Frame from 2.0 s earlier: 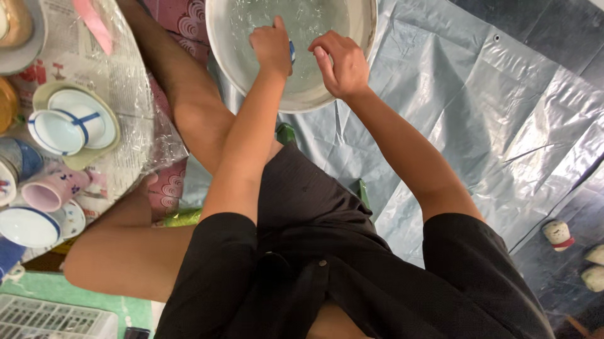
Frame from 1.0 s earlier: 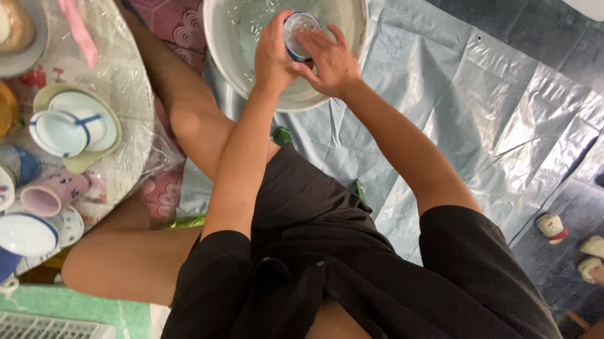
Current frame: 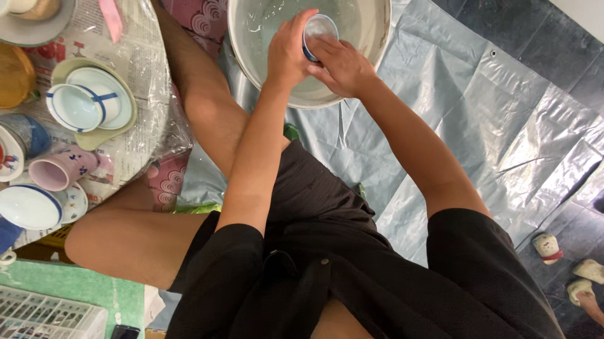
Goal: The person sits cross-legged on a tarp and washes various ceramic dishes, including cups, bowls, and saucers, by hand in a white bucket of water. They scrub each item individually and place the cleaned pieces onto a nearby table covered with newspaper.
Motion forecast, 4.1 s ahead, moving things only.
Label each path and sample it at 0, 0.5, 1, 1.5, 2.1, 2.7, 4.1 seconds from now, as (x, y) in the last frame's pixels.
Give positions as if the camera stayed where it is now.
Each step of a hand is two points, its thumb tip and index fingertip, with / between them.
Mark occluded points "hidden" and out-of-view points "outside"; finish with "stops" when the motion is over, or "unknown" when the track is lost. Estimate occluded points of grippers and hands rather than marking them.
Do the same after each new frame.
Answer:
blue cup with white pattern: (320, 36) (291, 26) (296, 48) (320, 30) (323, 30) (315, 36) (328, 46)
left hand: (320, 56)/(313, 9) (302, 41)/outside (297, 68)/(273, 29) (319, 52)/(306, 15) (330, 54)/(312, 2) (327, 63)/(304, 14) (323, 51)/(336, 28)
right hand: (309, 65)/(308, 44) (329, 41)/(324, 32) (330, 40)/(327, 36) (331, 47)/(330, 39) (319, 60)/(319, 46) (319, 67)/(312, 44) (340, 43)/(332, 17)

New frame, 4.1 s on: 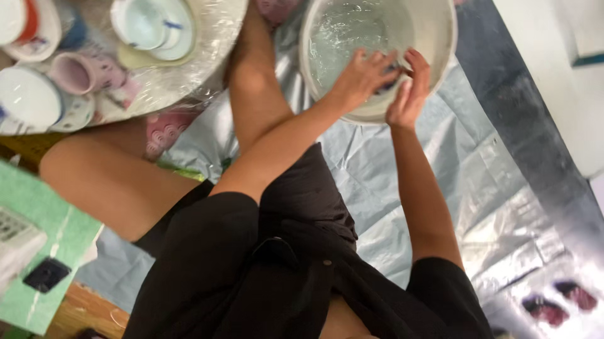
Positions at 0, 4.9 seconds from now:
blue cup with white pattern: (389, 75) outside
left hand: (378, 78)/(400, 64) (260, 122)/(249, 100)

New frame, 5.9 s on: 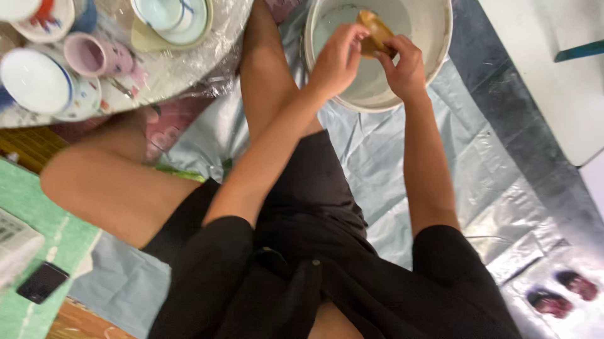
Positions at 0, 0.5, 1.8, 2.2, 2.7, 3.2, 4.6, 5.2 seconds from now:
amber brown bowl: (376, 34) (352, 46) (380, 57) (383, 49) (380, 59) (372, 56) hidden (363, 42)
left hand: (358, 48)/(366, 33) (345, 41)/(351, 33) (363, 30)/(360, 39) (365, 29)/(362, 40) (376, 36)/(369, 36) (349, 25)/(351, 38) (358, 24)/(352, 17) (375, 42)/(368, 23)
right hand: (377, 55)/(383, 44) (354, 52)/(354, 49) (375, 81)/(368, 70) (355, 84)/(360, 61) (385, 55)/(392, 57) (391, 51)/(387, 37) unknown

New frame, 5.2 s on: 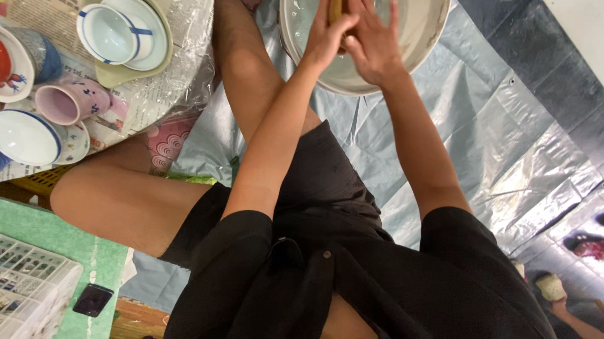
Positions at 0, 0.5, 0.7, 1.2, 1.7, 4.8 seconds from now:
amber brown bowl: (336, 19) (353, 16) (358, 8) (364, 15) (357, 3) hidden
left hand: (348, 17)/outside (353, 29)/outside (357, 32)/outside (361, 39)/outside (361, 2)/outside (249, 140)/(237, 117)
right hand: (354, 37)/(347, 10) (398, 38)/(387, 22) (400, 42)/(395, 26) (399, 41)/(397, 27) (352, 54)/(352, 43) unknown

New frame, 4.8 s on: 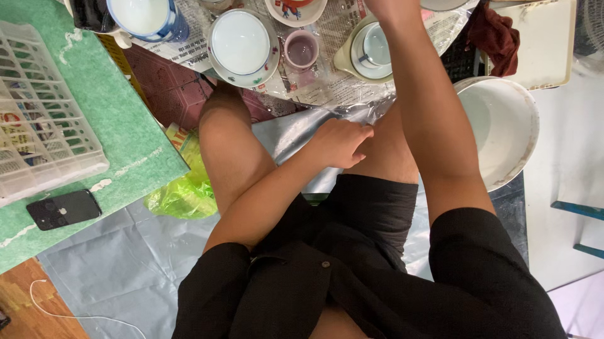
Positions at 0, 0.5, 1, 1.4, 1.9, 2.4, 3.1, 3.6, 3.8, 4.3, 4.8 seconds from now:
white cup with blue stripes: (378, 44) (378, 44) (378, 44) (382, 37) (486, 103) (440, 132) (467, 142) (473, 150) (466, 151) (463, 147) (459, 145)
left hand: (361, 158)/(368, 136) (360, 157)/(367, 134) (362, 152)/(370, 133) (360, 141)/(365, 127) (372, 154)/(379, 144) (471, 138)/(490, 127) (451, 157)/(492, 132) (454, 160)/(486, 138) (450, 157)/(483, 139) (446, 153)/(480, 134) (448, 159)/(476, 132)

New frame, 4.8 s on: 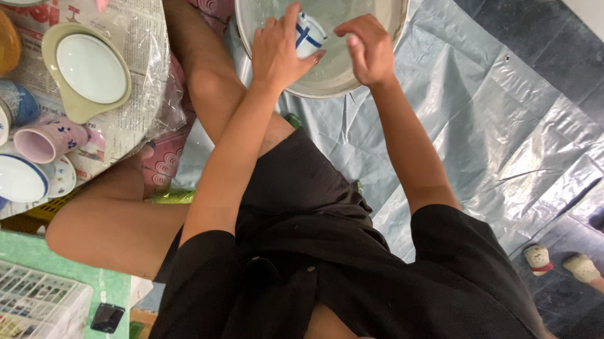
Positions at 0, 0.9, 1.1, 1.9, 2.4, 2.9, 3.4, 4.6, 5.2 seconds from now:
white cup with blue stripes: (308, 36) (311, 26) (328, 16) (330, 36) (334, 42) (319, 48) (318, 50) (333, 32) (312, 35)
left hand: (318, 56)/(300, 9) (308, 51)/(305, 9) (334, 33)/outside (339, 56)/(324, 20) (336, 63)/(330, 22) (309, 62)/(312, 33) (302, 56)/(299, 45) (333, 53)/(330, 10) (309, 57)/(298, 13)
right hand: (351, 36)/(342, 32) (350, 43)/(351, 49) (348, 44)/(351, 41) (328, 66)/(333, 56) (339, 64)/(337, 57) (358, 40)/(350, 35) (359, 40)/(352, 38) (326, 64)/(329, 43) (350, 34)/(343, 37)

